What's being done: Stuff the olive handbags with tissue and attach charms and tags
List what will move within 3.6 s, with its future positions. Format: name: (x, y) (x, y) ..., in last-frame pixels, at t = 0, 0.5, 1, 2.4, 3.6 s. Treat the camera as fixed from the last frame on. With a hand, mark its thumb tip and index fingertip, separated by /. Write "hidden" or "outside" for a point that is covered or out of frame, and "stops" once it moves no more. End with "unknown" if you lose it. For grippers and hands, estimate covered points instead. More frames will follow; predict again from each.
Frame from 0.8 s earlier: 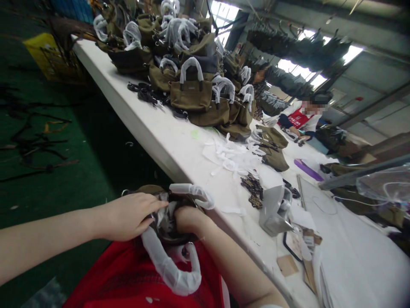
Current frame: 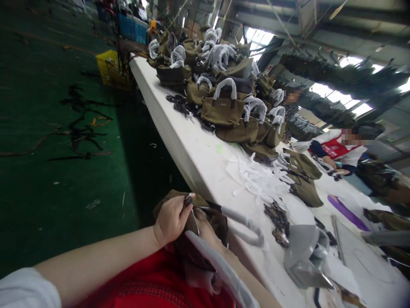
olive handbag with wrapped handles: (191, 228) (187, 223) (188, 211) (192, 218) (181, 218)
white tissue paper sheet: (190, 217) (190, 209) hidden (204, 212) (173, 199)
left hand: (191, 206)/(195, 198) (173, 191)/(177, 188) unknown
right hand: (185, 230)/(180, 215) (199, 219)/(195, 214) (209, 206)/(205, 210) (225, 216)/(223, 226) (214, 231)/(211, 250)

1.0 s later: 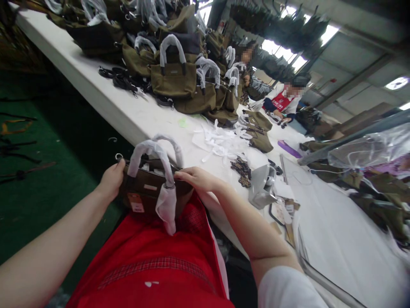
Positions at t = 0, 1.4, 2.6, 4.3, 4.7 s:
olive handbag with wrapped handles: (154, 188) (159, 192) (146, 196) (142, 198) (144, 202)
white tissue paper sheet: hidden (171, 183) (131, 182) hidden hidden
right hand: (174, 177)/(172, 181) (192, 180)/(194, 189) (182, 195)/(184, 211) (177, 199)/(180, 215) (183, 200)/(182, 217)

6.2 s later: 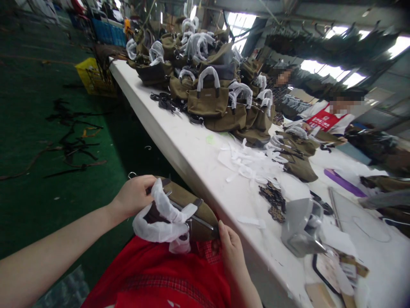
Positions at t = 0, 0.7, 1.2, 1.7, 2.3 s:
left hand: (162, 191)/(161, 193) (169, 198)/(157, 203) (163, 200)/(158, 204) (161, 198)/(158, 202) (157, 190)/(151, 194)
right hand: (219, 222)/(215, 239) (213, 229)/(210, 248) (216, 229)/(211, 249) stops

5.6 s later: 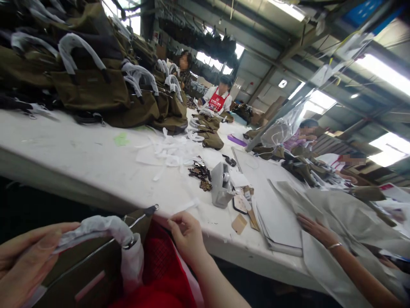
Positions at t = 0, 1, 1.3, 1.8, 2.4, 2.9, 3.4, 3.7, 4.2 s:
white serrated plastic tie: hidden outside (67, 288) (61, 264) (74, 295) (91, 271) (102, 249) (101, 260) (104, 264)
right hand: (172, 223)/(170, 226) (145, 263)/(123, 264) (107, 277)/(59, 286) (88, 291)/(45, 300) (131, 241)/(127, 251) (110, 281)/(86, 289) (101, 245)/(118, 233) (102, 235)/(101, 243) (103, 245)/(99, 251)

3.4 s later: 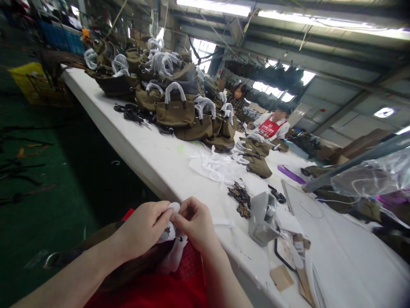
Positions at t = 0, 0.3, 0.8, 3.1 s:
olive handbag with wrapped handles: (125, 255) (125, 255) (121, 257) (204, 186)
white serrated plastic tie: (172, 218) (171, 225) (171, 229) (248, 150)
left hand: (175, 208)/(170, 223) (175, 213)/(174, 226) (173, 215)/(172, 229) (192, 185)/(186, 175)
right hand: (172, 216)/(181, 213) (175, 208)/(173, 214) (175, 215)/(171, 218) (235, 179)/(235, 185)

